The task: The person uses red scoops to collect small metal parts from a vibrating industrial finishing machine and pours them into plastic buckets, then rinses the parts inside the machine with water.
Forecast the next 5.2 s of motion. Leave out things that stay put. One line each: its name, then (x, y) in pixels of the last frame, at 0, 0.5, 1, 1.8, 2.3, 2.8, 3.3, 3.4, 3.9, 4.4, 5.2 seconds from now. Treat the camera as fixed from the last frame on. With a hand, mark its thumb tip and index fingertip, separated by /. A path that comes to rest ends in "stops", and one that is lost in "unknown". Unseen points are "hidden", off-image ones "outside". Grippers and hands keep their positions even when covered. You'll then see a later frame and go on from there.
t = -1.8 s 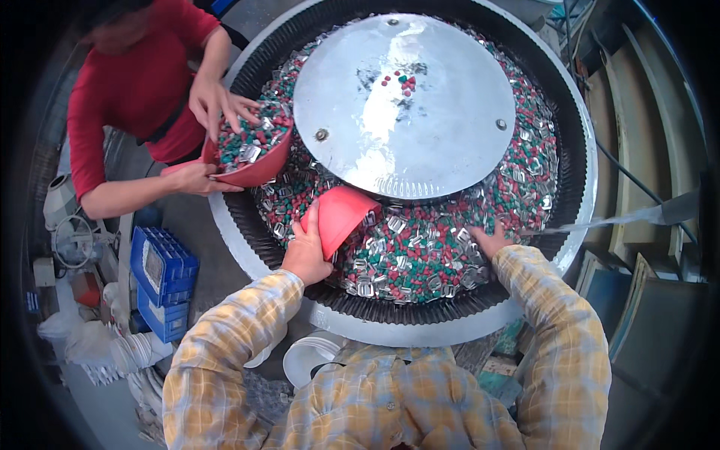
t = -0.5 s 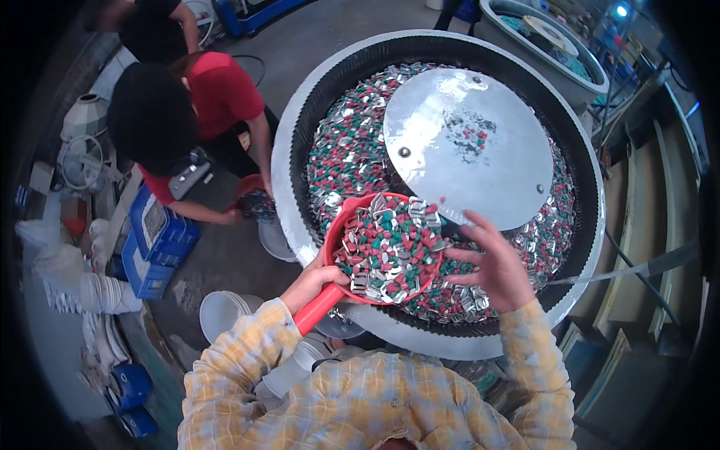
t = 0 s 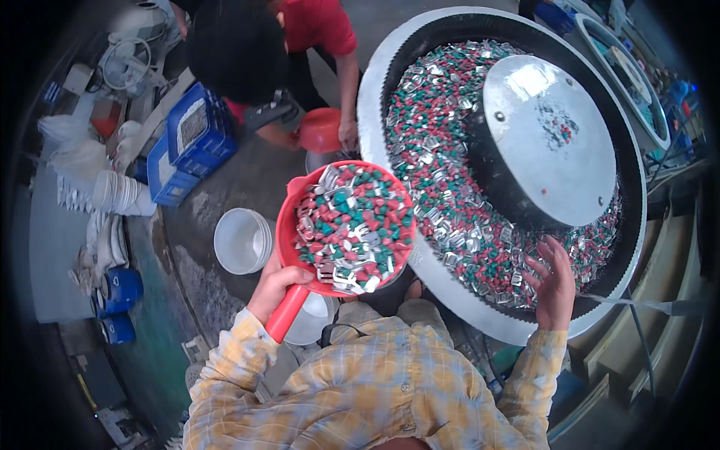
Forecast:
red plastic scoop: (345, 229) (330, 238) (333, 243) (409, 263) (412, 273) (417, 253) (437, 256) (437, 254) (417, 268) (396, 265) (308, 230)
white plastic bucket: (364, 260) (364, 260) (364, 260) (371, 251) (292, 231) stops
white plastic bucket: (307, 318) (307, 318) (307, 318) (307, 318) (307, 318) (307, 318) (307, 318) (307, 318) (307, 318) (317, 270) (367, 248)
left hand: (308, 275)/(308, 226) (337, 266)/(309, 233) (347, 273)/(325, 246) (337, 249)/(332, 242) (267, 208)/(267, 201) (356, 228)/(352, 227) (398, 219)/(396, 217) (398, 217)/(397, 216) (337, 221)/(310, 219) (353, 277)/(351, 271) (298, 295)/(260, 238)
right hand: (558, 251)/(549, 237) (487, 265)/(499, 238) (367, 275)/(372, 262) (410, 275)/(415, 270) (410, 281)/(415, 279) (423, 256)/(426, 256) (441, 259)/(448, 258) (442, 257)/(448, 256) (420, 273)/(425, 270) (400, 277)/(401, 277) (315, 251)/(304, 237)

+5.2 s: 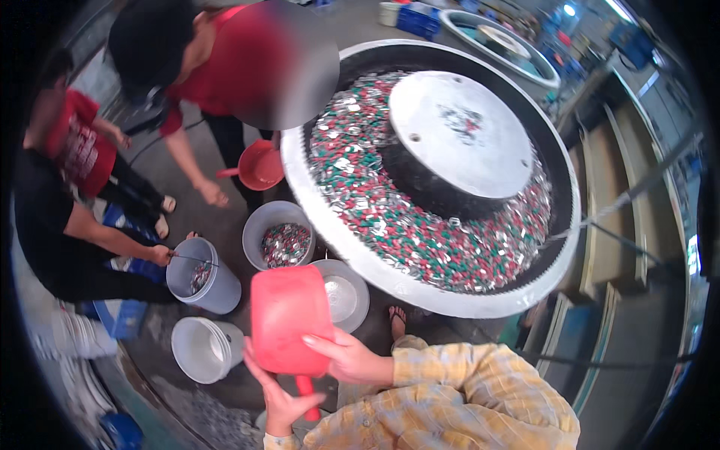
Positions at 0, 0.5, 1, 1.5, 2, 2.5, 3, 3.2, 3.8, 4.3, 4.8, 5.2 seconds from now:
red plastic scoop: (291, 321) (406, 206) (414, 232) (413, 237) (425, 238) (405, 253) (306, 314) (288, 310) (259, 304) (393, 214) (424, 241) (406, 231)
left hand: (312, 384)/(245, 346) (385, 258)/(390, 178) (411, 271)/(404, 210) (415, 263)/(394, 216) (407, 255)/(396, 223) (366, 296)/(367, 265) (298, 350)/(260, 308) (304, 334)/(259, 304) (283, 341)/(237, 309) (387, 257)/(385, 190) (418, 276)/(415, 220) (399, 250)/(383, 214)
right hand: (311, 338)/(292, 329) (489, 217)/(480, 215) (484, 249)/(497, 249) (440, 231)/(448, 239) (451, 200)/(428, 201) (539, 205)/(513, 196) (547, 233)/(527, 227) (546, 229)/(529, 222) (514, 227)/(510, 225) (485, 255)/(504, 247) (449, 252)/(458, 262) (423, 216)/(404, 223)

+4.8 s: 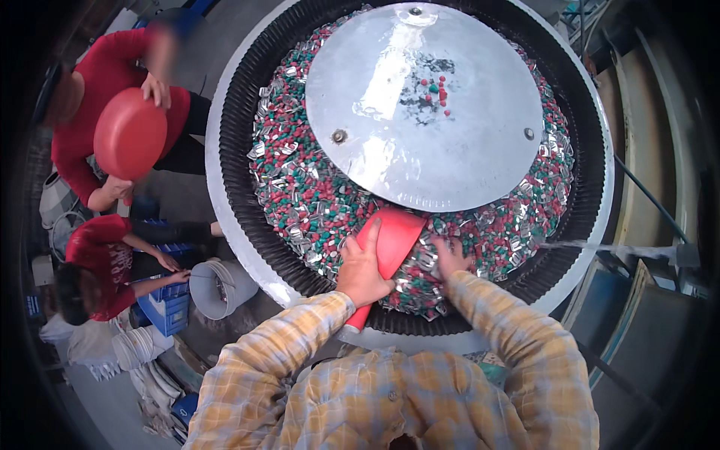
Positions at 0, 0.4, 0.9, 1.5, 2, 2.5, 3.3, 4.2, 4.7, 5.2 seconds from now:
red plastic scoop: (389, 241) (368, 230) (343, 275) (261, 335) (278, 308) (202, 315) (360, 224) (362, 244) (310, 282) (255, 317)
left hand: (386, 279)/(374, 219) (358, 256)/(342, 211) (305, 314)/(302, 258) (254, 375)/(235, 335) (299, 324)/(263, 306) (225, 354)/(171, 330) (362, 261)/(346, 205) (323, 271)/(317, 221) (279, 326)/(284, 288) (269, 339)/(229, 317)
right hand: (433, 237)/(453, 237) (387, 209)/(372, 212) (452, 252)/(423, 216) (554, 249)/(539, 226) (535, 238)/(527, 223) (498, 216)/(513, 207) (435, 229)/(457, 231) (391, 223)/(392, 192) (534, 253)/(518, 219) (529, 263)/(523, 233)

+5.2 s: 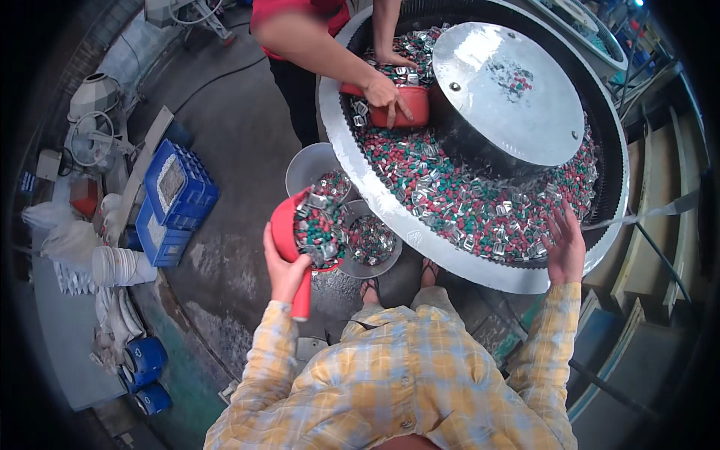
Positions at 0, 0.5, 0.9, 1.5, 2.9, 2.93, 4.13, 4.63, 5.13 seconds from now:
red plastic scoop: (302, 229) (313, 231) (294, 194) (431, 169) (426, 169) (421, 169) (314, 232) (311, 154) (439, 175)
left hand: (307, 257)/(272, 223) (322, 262)/(304, 225) (278, 240)/(238, 176) (417, 200)/(430, 149) (384, 183)/(394, 164) (380, 186)/(391, 169) (321, 264)/(302, 225) (285, 198)/(242, 141) (427, 206)/(434, 153)
right hand: (572, 214)/(564, 201) (565, 211)/(560, 204) (540, 209)/(544, 212) (512, 220)/(527, 222) (528, 138)/(498, 130) (536, 142)/(506, 133) (561, 205)/(548, 202) (542, 211)/(545, 215) (514, 224)/(532, 223)

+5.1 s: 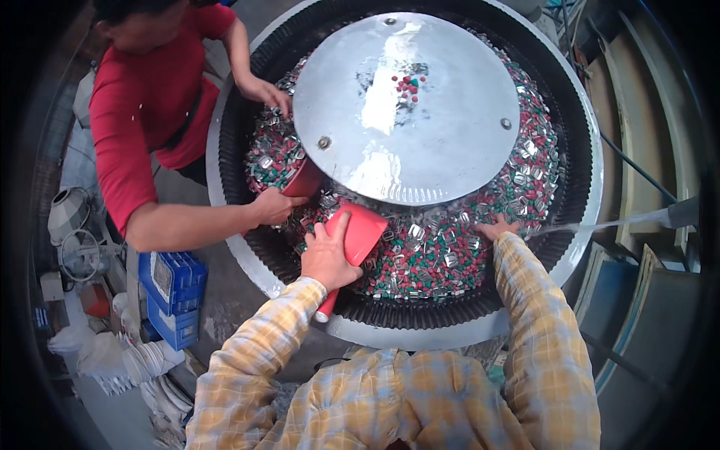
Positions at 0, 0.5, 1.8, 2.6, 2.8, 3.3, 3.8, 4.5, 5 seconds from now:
red plastic scoop: (356, 233) (369, 231) (248, 329) (258, 312) (222, 320) (343, 236) (385, 237) (372, 252) (379, 260)
left hand: (353, 270)/(342, 212) (368, 261)/(346, 210) (233, 367)/(215, 326) (277, 336)/(240, 315) (218, 348)/(189, 332) (345, 275)/(326, 214) (385, 271)/(370, 218) (375, 260)/(353, 226) (338, 288)/(325, 241)
right hand: (475, 228)/(498, 214) (396, 237)/(422, 234) (528, 290)/(513, 269) (516, 253)/(510, 240) (516, 233)/(514, 225) (484, 217)/(507, 198) (461, 231)/(486, 230) (390, 240)/(407, 230) (431, 246)/(420, 214)

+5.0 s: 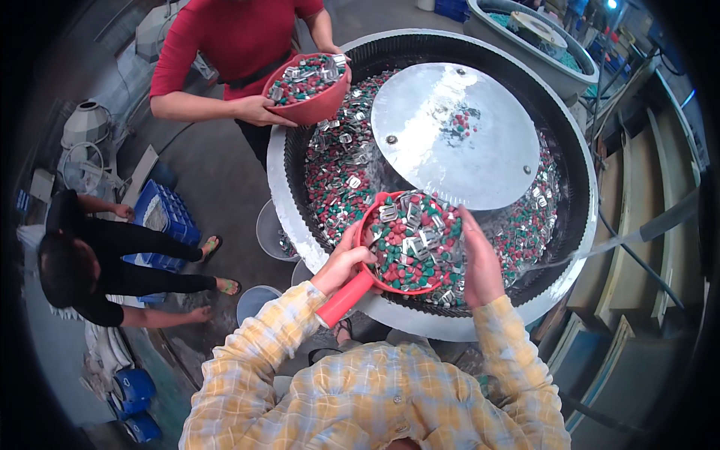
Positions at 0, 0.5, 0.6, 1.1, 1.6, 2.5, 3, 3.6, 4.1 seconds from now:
red plastic scoop: (409, 243) (365, 253) (337, 263) (265, 299) (299, 283) (284, 403) (287, 395) (292, 394) (273, 382)
pale blue plastic bucket: (258, 304) (258, 304) (258, 304) (258, 304) (258, 304) (298, 355) (347, 355) (367, 325) (337, 298)
left hand: (370, 255)/(365, 218) (317, 289)/(325, 258) (296, 303)/(308, 275) (266, 322)/(233, 298) (322, 298)/(301, 274) (286, 426)/(286, 418) (284, 419)/(279, 409) (289, 416)/(286, 408) (268, 406)/(264, 396)
right hand: (465, 226)/(456, 210) (506, 239)/(491, 222) (501, 241)/(488, 225) (442, 248)/(442, 227) (366, 362)/(357, 357) (341, 363)/(345, 354) (381, 374)/(386, 367) (388, 354)/(389, 351) (357, 331)/(370, 324)

